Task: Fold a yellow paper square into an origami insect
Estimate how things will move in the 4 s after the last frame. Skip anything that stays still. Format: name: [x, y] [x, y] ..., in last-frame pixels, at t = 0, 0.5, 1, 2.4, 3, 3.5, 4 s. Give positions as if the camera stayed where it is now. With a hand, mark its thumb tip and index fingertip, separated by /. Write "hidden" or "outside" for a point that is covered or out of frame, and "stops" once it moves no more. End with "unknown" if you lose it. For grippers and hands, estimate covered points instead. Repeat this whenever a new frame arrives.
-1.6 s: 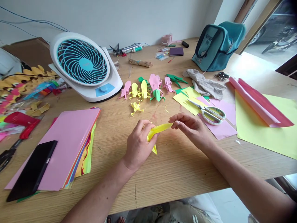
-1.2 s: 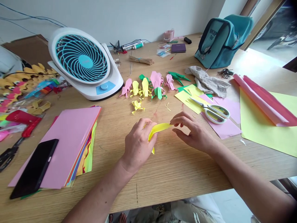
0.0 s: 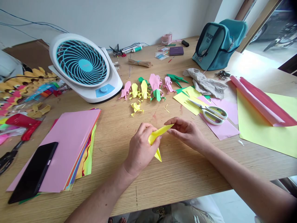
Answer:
yellow folded origami paper: [157, 136] [161, 137] [162, 140] [161, 139] [161, 140] [161, 143] [160, 144]
left hand: [157, 135]/[158, 133] [164, 137]/[162, 135] [164, 139]/[164, 138] [164, 138]/[163, 138] [160, 140]/[165, 138] [166, 142]/[165, 138] [161, 143]/[167, 140]
right hand: [168, 132]/[165, 126] [167, 132]/[166, 131] [169, 129]/[169, 131] [172, 128]/[169, 127] [170, 137]/[165, 136] [166, 139]/[163, 139] [167, 140]/[164, 139]

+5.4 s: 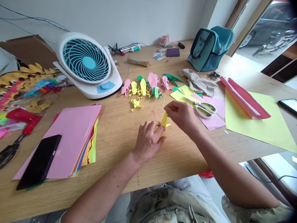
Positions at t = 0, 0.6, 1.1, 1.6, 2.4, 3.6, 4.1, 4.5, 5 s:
yellow folded origami paper: [164, 122] [162, 121] [161, 123] [163, 132] [162, 142] [155, 135] [157, 133] [155, 134] [155, 132]
left hand: [165, 135]/[164, 130] [157, 129]/[161, 129] [158, 129]/[162, 130] [165, 149]/[167, 147] [155, 142]/[165, 138] [149, 128]/[150, 128] [151, 134]/[154, 134] [150, 132]/[152, 132] [154, 132]/[152, 130]
right hand: [166, 109]/[165, 111] [162, 109]/[165, 112] [162, 111]/[161, 114] [166, 138]/[162, 138] [164, 157]/[162, 160] [159, 137]/[159, 133] [159, 134]/[163, 131] [155, 136]/[156, 126] [155, 139]/[155, 131]

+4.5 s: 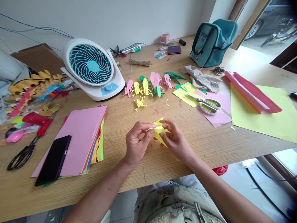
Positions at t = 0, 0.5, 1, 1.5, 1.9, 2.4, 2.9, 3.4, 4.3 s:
yellow folded origami paper: [159, 131] [159, 130] [157, 132] [159, 135] [158, 136] [158, 136] [160, 139] [163, 149] [160, 152]
left hand: [154, 130]/[156, 129] [158, 130]/[156, 128] [157, 130]/[158, 131] [160, 134]/[160, 134] [161, 136]/[162, 135] [160, 136]/[161, 135] [160, 139]/[163, 138] [162, 142]/[166, 144] [162, 147]/[164, 148]
right hand: [159, 134]/[159, 124] [159, 136]/[159, 129] [159, 138]/[158, 129] [161, 134]/[163, 132] [164, 133]/[164, 135] [164, 134]/[163, 135] [165, 134]/[165, 136] [174, 144]/[170, 143] [166, 158]/[163, 157]

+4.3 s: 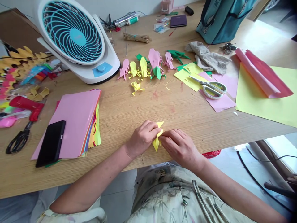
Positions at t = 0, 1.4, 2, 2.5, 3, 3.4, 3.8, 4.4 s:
yellow folded origami paper: [157, 136] [160, 137] [158, 130] [157, 131] stops
left hand: [159, 132]/[162, 133] [157, 136]/[164, 133] [160, 143]/[163, 141] [159, 145]/[162, 143] [161, 146]/[163, 145] [162, 147]/[164, 146] [162, 148]/[163, 147] [161, 150]/[164, 149]
right hand: [163, 142]/[160, 141] [165, 138]/[163, 140] [163, 138]/[166, 143] [163, 139]/[164, 142] [168, 137]/[161, 135] [170, 136]/[161, 133] [170, 139]/[160, 134] [171, 143]/[160, 137]

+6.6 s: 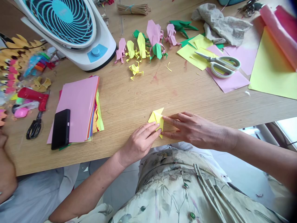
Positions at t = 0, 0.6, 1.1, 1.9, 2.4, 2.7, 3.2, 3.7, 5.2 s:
yellow folded origami paper: [157, 120] [157, 119] [157, 119] [153, 106] [154, 106] [153, 105] [153, 104] [158, 110] [162, 131]
left hand: [152, 137]/[162, 131] [151, 139]/[162, 132] [155, 144]/[164, 135] [168, 135]/[166, 117] [158, 125]/[164, 109] [161, 130]/[166, 114] [164, 125]/[164, 109] [164, 112]/[162, 97] [151, 88]/[151, 85]
right hand: [177, 136]/[162, 135] [179, 136]/[162, 136] [180, 132]/[170, 129] [176, 128]/[169, 122] [169, 128]/[162, 121] [169, 128]/[163, 123] [169, 128]/[163, 124] [169, 128]/[164, 123] [160, 112]/[156, 113]

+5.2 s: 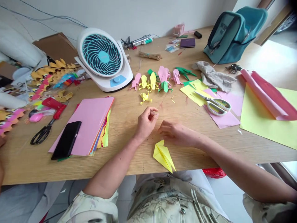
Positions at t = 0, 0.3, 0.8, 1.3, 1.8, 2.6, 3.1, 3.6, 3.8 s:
yellow folded origami paper: [163, 155] [161, 158] [162, 161] [170, 124] [168, 109] [167, 117] [167, 119] [165, 118] [162, 115]
left hand: [158, 115]/[158, 113] [159, 116]/[160, 115] [159, 115]/[160, 116] [163, 117]/[166, 121] [167, 119]/[165, 119] [171, 124]/[168, 126] [171, 125]/[168, 127] [170, 123]/[167, 122] [168, 120]/[166, 119]
right hand: [164, 137]/[159, 137] [165, 144]/[164, 143] [168, 156]/[162, 159] [171, 129]/[166, 123] [173, 112]/[171, 112] [169, 118]/[171, 119] [169, 116]/[172, 119] [172, 110]/[172, 120] [167, 117]/[169, 123]

